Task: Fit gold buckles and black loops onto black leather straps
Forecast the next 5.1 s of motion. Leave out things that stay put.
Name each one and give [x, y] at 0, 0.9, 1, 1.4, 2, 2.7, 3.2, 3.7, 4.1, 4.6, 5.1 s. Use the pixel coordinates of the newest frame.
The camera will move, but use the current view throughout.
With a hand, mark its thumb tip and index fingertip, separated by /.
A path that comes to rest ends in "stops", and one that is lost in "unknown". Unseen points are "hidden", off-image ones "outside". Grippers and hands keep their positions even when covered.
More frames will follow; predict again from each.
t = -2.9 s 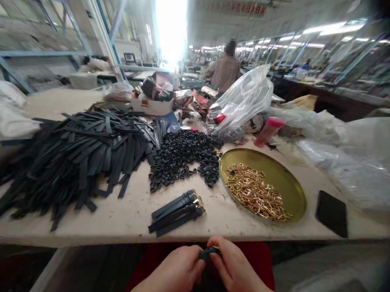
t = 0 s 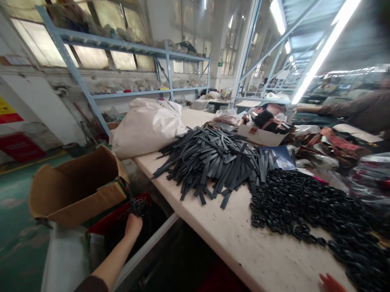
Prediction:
black leather strap: hidden [227, 195] [233, 190] [240, 188] [293, 245] outside outside outside outside outside outside
small black loop: hidden hidden hidden hidden hidden [358, 291] outside hidden hidden hidden hidden
left hand: [148, 212]/[145, 208] [231, 189]/[228, 185] [231, 190]/[227, 188] [241, 190]/[237, 191] [304, 233]/[296, 233] outside outside outside outside outside outside

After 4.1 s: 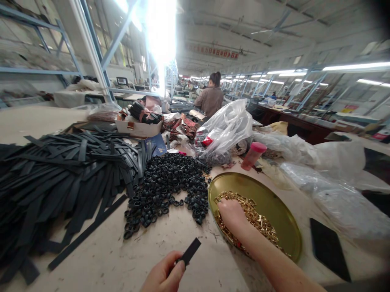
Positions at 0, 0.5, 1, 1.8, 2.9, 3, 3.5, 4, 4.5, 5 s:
black leather strap: [186, 257] [181, 280] [183, 259] [174, 267] outside outside [179, 282] [173, 267] [178, 285] outside
gold buckle: hidden hidden [191, 266] [188, 274] outside outside [178, 280] [179, 287] outside outside
small black loop: hidden hidden hidden hidden hidden hidden hidden [197, 223] [191, 270] outside
left hand: [189, 261]/[187, 269] [185, 286]/outside [192, 270]/[192, 267] [187, 273]/[185, 278] outside outside [186, 286]/[177, 287] [180, 261]/[178, 270] [186, 283]/outside outside/[188, 286]
right hand: [220, 208]/[219, 209] [217, 211]/[218, 208] [201, 276]/[188, 273] [185, 284]/[185, 268] outside outside [184, 275]/[188, 289] [198, 226]/[195, 229] [193, 269]/[192, 269] [189, 291]/[190, 290]

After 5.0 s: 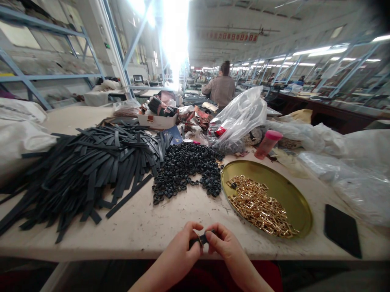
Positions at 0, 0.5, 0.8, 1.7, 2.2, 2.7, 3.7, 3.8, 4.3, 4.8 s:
black leather strap: [197, 241] [191, 229] [196, 224] [203, 265] [197, 256] [194, 242] [179, 218] [174, 217] [182, 217] [182, 217]
gold buckle: [200, 241] [202, 237] hidden hidden hidden hidden hidden hidden [207, 218] [207, 218]
small black loop: [204, 239] hidden hidden hidden hidden hidden hidden hidden [202, 218] [202, 218]
black leather strap: [129, 195] [129, 195] [129, 195] [129, 195] [129, 195] [129, 195] [129, 195] [129, 195] [160, 213] [174, 221]
left hand: [200, 242]/[205, 233] [199, 236]/[196, 235] [202, 237]/[200, 238] [204, 274]/[210, 270] [197, 267]/[210, 265] [198, 254]/[199, 264] [180, 213]/[180, 221] [157, 195]/[158, 198] [161, 206]/[157, 209] [172, 217]/[172, 217]
right hand: [206, 233]/[206, 236] [204, 233]/[200, 239] [205, 226]/[210, 236] [209, 259]/[209, 265] [207, 258]/[205, 263] [206, 246]/[205, 251] [197, 223]/[196, 225] [197, 219]/[196, 220] [213, 203]/[209, 200] [208, 202]/[208, 206]

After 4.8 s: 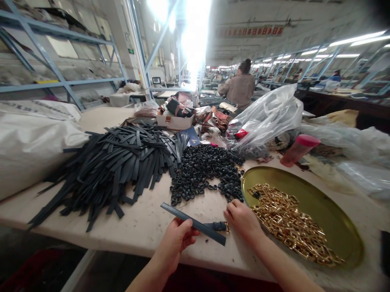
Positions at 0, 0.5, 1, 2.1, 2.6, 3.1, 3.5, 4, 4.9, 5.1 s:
black leather strap: [193, 224] [193, 217] [200, 267] [226, 248] [226, 238] [224, 227] [218, 220] [219, 236] [215, 235] [216, 238]
small black loop: hidden [234, 223] [244, 247] [228, 245] hidden hidden hidden hidden hidden hidden
gold buckle: hidden hidden hidden hidden hidden hidden [230, 223] [237, 249] [230, 244] [230, 246]
left hand: [192, 220]/[191, 220] [196, 215]/[193, 216] [221, 250]/[217, 253] [230, 249]/[229, 267] [230, 240]/[231, 243] [228, 227]/[225, 238] [229, 224]/[226, 228] [230, 244]/[227, 247] [225, 239]/[224, 244] [223, 244]/[224, 250]
right hand: [228, 208]/[228, 213] [239, 221]/[236, 217] [242, 242]/[239, 244] [231, 247]/[230, 246] [233, 239]/[228, 239] [245, 185]/[247, 184] [232, 222]/[235, 232] [235, 260]/[239, 261] [234, 243]/[230, 246] [237, 247]/[235, 244]

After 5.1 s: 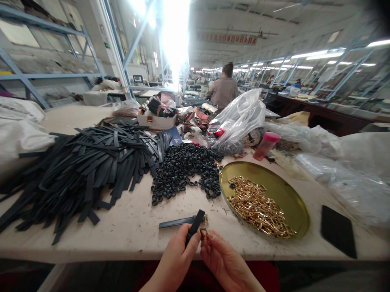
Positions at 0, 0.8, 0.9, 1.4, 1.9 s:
black leather strap: [193, 231] [200, 240] [200, 240] [202, 250] [201, 252]
gold buckle: [204, 235] [199, 241] [196, 241] [198, 250] [197, 250]
left hand: [197, 234]/[199, 240] [201, 245]/[200, 253] [201, 243]/[200, 253] [204, 253]/[200, 265] [203, 252]/[197, 264]
right hand: [209, 235]/[209, 233] [201, 241]/[200, 241] [202, 239]/[200, 243] [204, 251]/[201, 252] [199, 263]/[200, 254]

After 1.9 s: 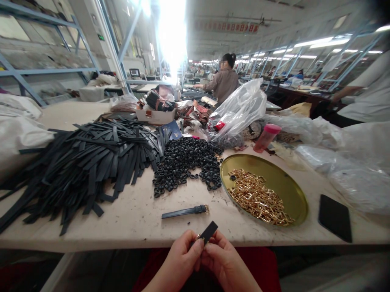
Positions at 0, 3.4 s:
black leather strap: [204, 238] [200, 228]
gold buckle: [199, 236] [218, 219]
right hand: [202, 247]/[202, 240] [210, 219]/[209, 225]

